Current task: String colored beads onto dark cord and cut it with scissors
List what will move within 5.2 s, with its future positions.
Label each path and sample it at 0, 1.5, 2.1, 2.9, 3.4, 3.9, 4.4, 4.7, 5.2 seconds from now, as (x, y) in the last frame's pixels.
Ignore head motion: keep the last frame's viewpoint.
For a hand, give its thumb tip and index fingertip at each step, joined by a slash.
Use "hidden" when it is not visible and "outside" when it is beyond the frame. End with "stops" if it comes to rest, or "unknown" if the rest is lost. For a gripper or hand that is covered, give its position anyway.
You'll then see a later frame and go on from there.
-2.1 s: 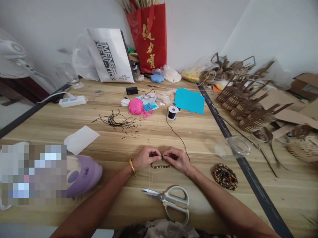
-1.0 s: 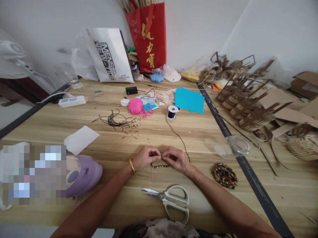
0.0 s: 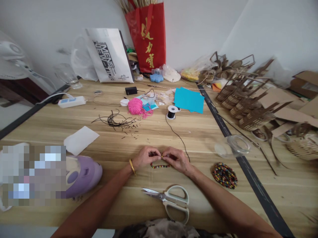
left hand: (161, 158)/(161, 159) (161, 158)/(161, 159) (160, 156)/(162, 157) (161, 157)/(161, 157) (161, 158)/(161, 159) (162, 158)/(160, 159) (159, 154)/(156, 156) (156, 150)/(152, 151) (155, 150)/(152, 151)
right hand: (163, 158)/(162, 159) (164, 157)/(163, 158) (165, 156)/(163, 158) (165, 156)/(163, 158) (165, 157)/(163, 158) (165, 156)/(164, 157) (171, 148)/(170, 149) (175, 151)/(175, 149) (175, 159)/(176, 160)

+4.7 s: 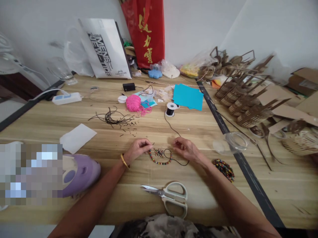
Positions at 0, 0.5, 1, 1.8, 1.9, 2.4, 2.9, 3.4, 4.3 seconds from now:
right hand: (174, 149)/(174, 146) (174, 156)/(175, 157) (178, 144)/(177, 145) (188, 136)/(186, 138) (189, 134)/(186, 134) (194, 136)/(191, 136) (186, 146)/(184, 147) (180, 155)/(180, 158) (180, 154)/(180, 156)

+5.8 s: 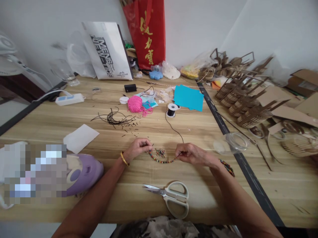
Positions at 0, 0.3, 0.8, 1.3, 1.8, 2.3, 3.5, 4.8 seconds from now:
dark cord strung with colored beads: (162, 162) (159, 167) (154, 172) (154, 174) (155, 174) (155, 175) (155, 172) (156, 169)
left hand: (154, 148)/(151, 150) (156, 150)/(153, 152) (160, 156)/(157, 157) (162, 158)/(159, 161) (161, 160)/(159, 161) unknown
right hand: (179, 157)/(177, 159) (172, 158)/(170, 160) (160, 157)/(158, 158) (161, 157)/(159, 156) (162, 157)/(158, 157) (160, 157)/(157, 157) (162, 158)/(162, 159) (162, 160)/(163, 162)

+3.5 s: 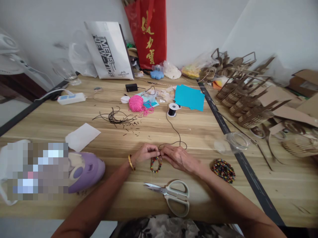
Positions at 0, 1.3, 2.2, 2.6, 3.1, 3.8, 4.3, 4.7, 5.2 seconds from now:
dark cord strung with colored beads: (156, 171) (157, 168) (156, 167) (158, 166) (166, 161) (168, 161) (170, 159) (165, 158) (164, 160)
left hand: (162, 155)/(158, 158) (164, 158)/(158, 157) (161, 160)/(157, 157) (163, 162)/(158, 159) (164, 159)/(163, 161) (166, 159)/(167, 161) (168, 160)/(165, 161) (168, 157)/(163, 157) (168, 157)/(163, 157)
right hand: (163, 156)/(163, 158) (163, 159)/(164, 161) (162, 165)/(159, 165) (166, 155)/(164, 157) (164, 160)/(163, 161) (167, 156)/(168, 158) (168, 156)/(170, 159) (169, 156)/(167, 157) (168, 158)/(166, 160)

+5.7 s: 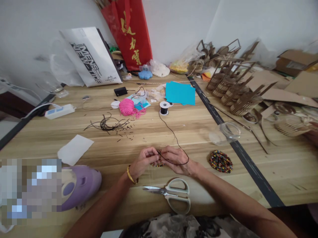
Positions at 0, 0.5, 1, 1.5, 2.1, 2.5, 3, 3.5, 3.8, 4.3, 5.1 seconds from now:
right hand: (163, 161)/(161, 163) (163, 163)/(160, 165) (164, 159)/(160, 160) (164, 158)/(161, 159) (164, 158)/(161, 159) (163, 157)/(163, 159) (179, 134)/(178, 133) (167, 150)/(167, 151) (164, 157)/(161, 156) stops

